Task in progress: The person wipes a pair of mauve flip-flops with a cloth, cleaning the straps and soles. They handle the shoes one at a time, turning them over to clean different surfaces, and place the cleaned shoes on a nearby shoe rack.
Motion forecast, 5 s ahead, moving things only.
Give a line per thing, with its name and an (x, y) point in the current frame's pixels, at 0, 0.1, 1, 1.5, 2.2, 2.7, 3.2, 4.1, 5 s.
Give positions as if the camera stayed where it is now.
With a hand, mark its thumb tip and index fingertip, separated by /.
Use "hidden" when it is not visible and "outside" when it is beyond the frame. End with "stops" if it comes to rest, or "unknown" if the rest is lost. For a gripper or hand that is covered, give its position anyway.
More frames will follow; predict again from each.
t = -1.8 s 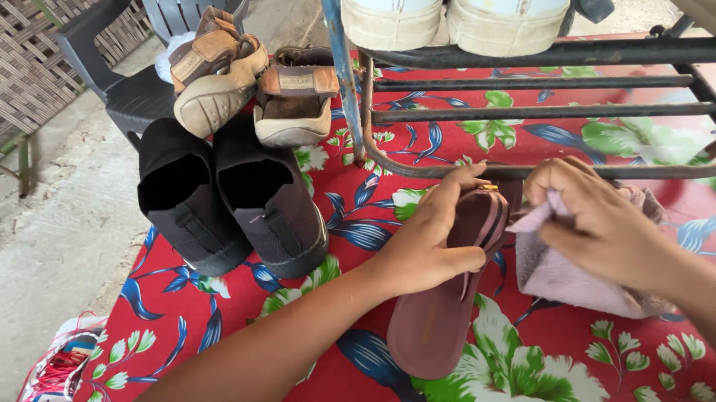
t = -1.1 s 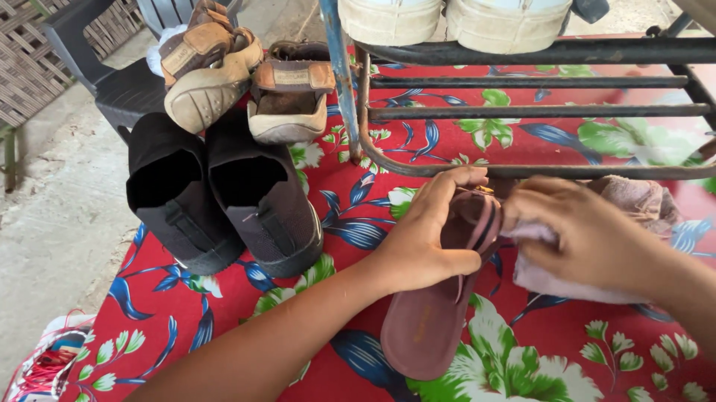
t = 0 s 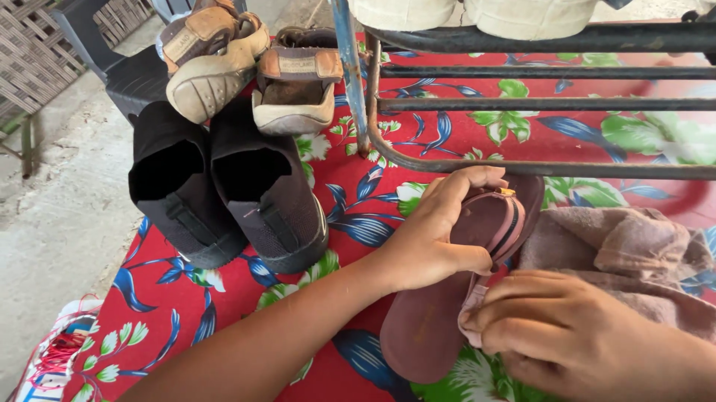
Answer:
mauve flip-flop: (450, 284) (453, 283) (451, 283) (435, 299) (424, 310) (434, 305) (446, 309) (440, 286) (448, 300)
pale pink cloth: (604, 266) (611, 260) (624, 248) (619, 252) (616, 268) (614, 253) (664, 288) (613, 263) (622, 256)
left hand: (485, 265)/(498, 172) (487, 265)/(502, 176) (487, 263)/(498, 181) (464, 297)/(517, 214) (483, 267)/(503, 163) (478, 261)/(517, 179) (487, 249)/(490, 232) (468, 249)/(471, 226) (477, 240)/(477, 155)
right hand: (509, 357)/(490, 337) (516, 333)/(493, 313) (525, 300)/(514, 292) (613, 187)/(614, 168) (521, 259)/(489, 230) (539, 244)/(510, 225) (593, 337)/(545, 305) (487, 249)/(482, 230) (542, 219)/(527, 186)

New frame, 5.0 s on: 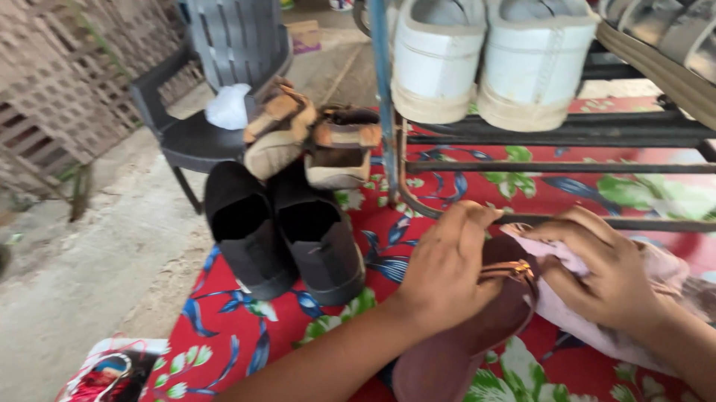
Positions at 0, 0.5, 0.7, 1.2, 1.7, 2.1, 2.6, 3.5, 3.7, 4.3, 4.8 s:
mauve flip-flop: (475, 326) (474, 331) (474, 332) (472, 327) (471, 329) (475, 325) (475, 324) (482, 328) (478, 327) (524, 326) (526, 323)
pale pink cloth: (621, 293) (617, 308) (615, 302) (616, 298) (622, 295) (622, 294) (630, 299) (631, 298) (639, 296) (640, 302) (642, 311)
left hand: (498, 276)/(495, 207) (491, 268)/(498, 219) (490, 270)/(500, 233) (486, 270)/(498, 231) (492, 269)/(503, 235) (490, 270)/(509, 238) (492, 269)/(508, 257) (487, 279)/(500, 226) (490, 277)/(489, 258) (516, 311)/(528, 267) (520, 298)/(526, 265)
right hand: (552, 261)/(537, 233) (545, 270)/(540, 256) (537, 256)/(530, 242) (524, 276)/(524, 252) (517, 270)/(530, 268) (552, 248)/(574, 246) (535, 276)/(530, 267) (553, 229)/(542, 227) (542, 280)/(517, 252) (582, 302)/(574, 274) (574, 322)/(562, 280)

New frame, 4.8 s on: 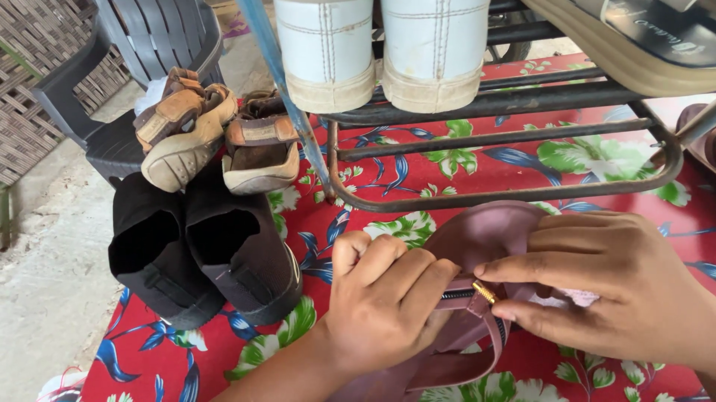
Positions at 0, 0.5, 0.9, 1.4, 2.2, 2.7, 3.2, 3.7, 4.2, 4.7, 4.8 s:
mauve flip-flop: (453, 326) (447, 322) (450, 319) (446, 319) (427, 328) (424, 329) (425, 326) (416, 318) (406, 321) (408, 334) (409, 335)
pale pink cloth: (568, 296) (557, 314) (570, 307) (560, 304) (565, 289) (566, 290) (566, 288) (553, 273) (551, 273) (557, 280) (569, 278)
left hand: (449, 297)/(448, 264) (443, 299)/(445, 262) (443, 294)/(444, 263) (466, 297)/(441, 258) (440, 275)/(420, 261) (440, 275)/(421, 268) (438, 275)/(424, 266) (437, 263)/(426, 255) (433, 271)/(426, 258) (443, 278)/(433, 265) (442, 275)/(438, 254)
right hand: (506, 313)/(491, 271) (516, 288)/(486, 277) (509, 283)/(479, 273) (502, 270)/(473, 264) (455, 271)/(464, 251) (457, 273)/(457, 256) (501, 219)/(509, 201) (481, 243)/(477, 215) (492, 231)/(486, 216) (487, 243)/(470, 227) (469, 251)/(462, 243)

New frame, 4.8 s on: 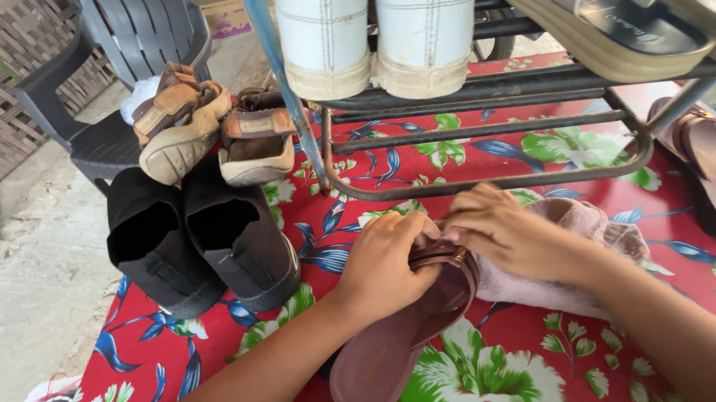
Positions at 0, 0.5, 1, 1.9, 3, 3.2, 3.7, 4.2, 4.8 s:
mauve flip-flop: (405, 315) (407, 317) (405, 320) (409, 306) (403, 304) (406, 311) (404, 312) (431, 300) (429, 321)
pale pink cloth: (554, 257) (557, 261) (553, 261) (532, 267) (534, 222) (547, 215) (553, 227) (579, 237) (575, 239)
left hand: (435, 257)/(431, 237) (436, 264)/(429, 212) (433, 263)/(431, 208) (424, 244)/(417, 238) (429, 245)/(423, 239) (440, 271)/(437, 258) (440, 269)/(437, 257) (418, 317)/(433, 255) outside/(385, 382)
right hand: (460, 236)/(454, 228) (462, 244)/(445, 233) (470, 242)/(452, 238) (526, 332)/(456, 282) (527, 237)/(487, 235) (521, 203)/(494, 187) (479, 245)/(453, 232) (512, 218)/(503, 221) (510, 209)/(500, 206)

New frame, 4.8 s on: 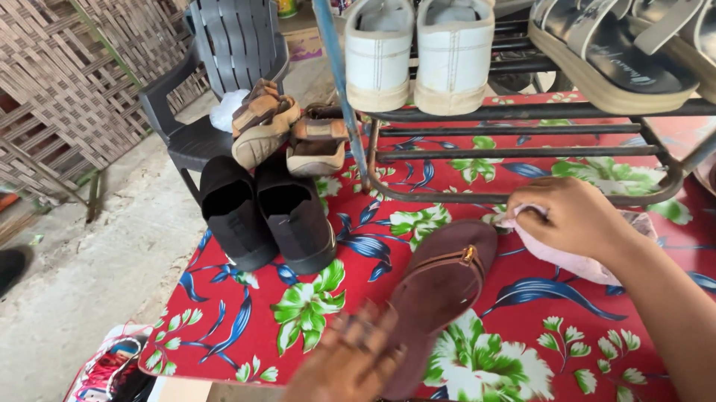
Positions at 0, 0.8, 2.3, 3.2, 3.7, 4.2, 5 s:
mauve flip-flop: (436, 299) (414, 221) (399, 145) (399, 153) stops
mauve flip-flop: (707, 176) (707, 176) (707, 176) (707, 176) outside outside (577, 240)
pale pink cloth: (576, 246) (577, 236) (568, 232) (540, 249) (525, 274) (495, 330) (506, 340)
left hand: (378, 377)/(393, 346) (391, 317)/(404, 287) (395, 207)/(412, 182) (462, 288)/(474, 253) (450, 289)/(453, 284) (451, 330)/(466, 335) (446, 373)/(463, 378)
right hand: (520, 215)/(512, 212) (516, 219)/(506, 214) (507, 227)/(492, 221) (672, 169)/(659, 171) (708, 228)/outside outside (651, 293)/(631, 259)

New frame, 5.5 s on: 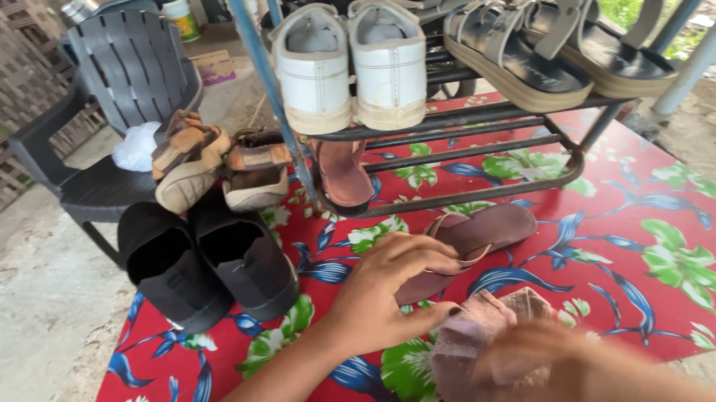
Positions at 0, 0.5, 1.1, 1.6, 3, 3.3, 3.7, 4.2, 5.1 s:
mauve flip-flop: (461, 248) (438, 234) (442, 225) (449, 231) (473, 268) (474, 262) (466, 258) stops
pale pink cloth: (490, 341) (505, 327) (481, 325) (480, 285) (643, 204) (546, 218) (501, 189) (493, 200) (504, 186)
left hand: (450, 310)/(453, 266) (415, 273)/(399, 251) (415, 269)/(393, 252) (424, 280)/(403, 262) (432, 305)/(422, 272) (430, 304)/(421, 270) (430, 303)/(421, 270) (429, 302)/(424, 269) (429, 305)/(424, 274)
right hand: (531, 395)/(490, 376) (485, 353)/(470, 303) (435, 323)/(434, 270) (431, 228)/(425, 200) (640, 260)/(619, 222) (542, 258)/(516, 233) (484, 221)/(467, 195) (481, 244)/(465, 222) (479, 222)/(464, 193)

